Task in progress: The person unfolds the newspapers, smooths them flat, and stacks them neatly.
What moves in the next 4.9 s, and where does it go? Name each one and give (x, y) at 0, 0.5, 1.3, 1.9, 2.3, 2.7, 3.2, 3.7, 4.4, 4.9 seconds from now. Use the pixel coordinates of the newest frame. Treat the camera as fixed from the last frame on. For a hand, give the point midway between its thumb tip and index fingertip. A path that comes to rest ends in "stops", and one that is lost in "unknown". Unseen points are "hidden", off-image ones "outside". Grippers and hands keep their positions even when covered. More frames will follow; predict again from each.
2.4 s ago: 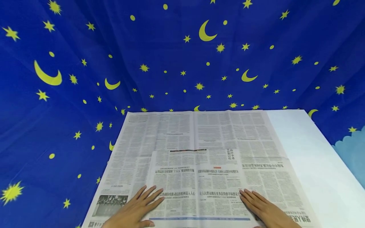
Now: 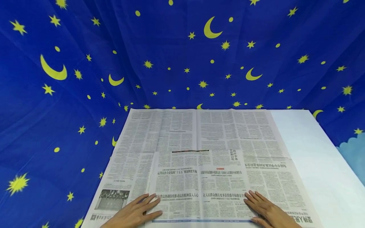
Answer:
printed newspaper sheet: (201, 188) (200, 187) (199, 187) (199, 187) (198, 187) (198, 182) (196, 181) (197, 179) (197, 176) (199, 179)
left hand: (156, 224) (154, 211) (154, 205) (151, 206) (150, 204) (152, 205) (147, 205) (145, 197) (139, 178) (134, 168)
right hand: (245, 210) (241, 211) (200, 219) (212, 213) (191, 214) (192, 214) (218, 198) (241, 193) (250, 182) (267, 173)

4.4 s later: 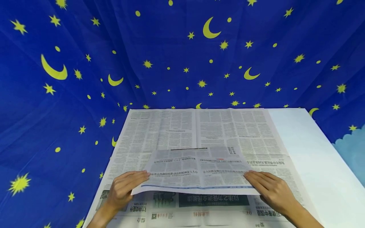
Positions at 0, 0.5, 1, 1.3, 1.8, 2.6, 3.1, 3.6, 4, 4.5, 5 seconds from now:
printed newspaper sheet: (198, 174) (200, 177) (203, 169) (203, 167) (204, 165) (203, 165) (203, 164) (203, 164) (202, 163) (203, 158) (204, 158)
left hand: (141, 177) (136, 167) (147, 136) (148, 130) (155, 124) (163, 152) (163, 151) (159, 152) (160, 153) stops
right hand: (251, 179) (268, 169) (255, 137) (250, 125) (245, 122) (239, 149) (238, 151) (238, 150) (238, 154) (241, 160) (239, 159)

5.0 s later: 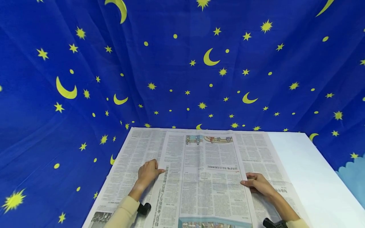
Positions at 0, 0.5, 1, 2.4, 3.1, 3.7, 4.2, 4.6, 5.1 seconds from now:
left hand: (160, 171) (173, 168) (220, 171) (239, 174) (239, 169) (222, 157) (184, 153) (168, 156) (155, 161)

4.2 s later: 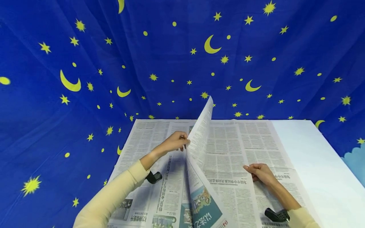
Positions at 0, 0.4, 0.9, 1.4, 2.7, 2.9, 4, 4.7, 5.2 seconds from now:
printed newspaper sheet: (204, 169) (204, 171) (202, 171) (199, 171) (191, 170) (192, 171) (199, 171) stops
left hand: (186, 143) (171, 146) (159, 152) (152, 158) (123, 160) (120, 160) (116, 155) (120, 152) (119, 151)
right hand: (243, 170) (244, 170) (248, 170) (248, 170) (265, 166) (272, 164) (285, 164) (287, 164) (288, 165)

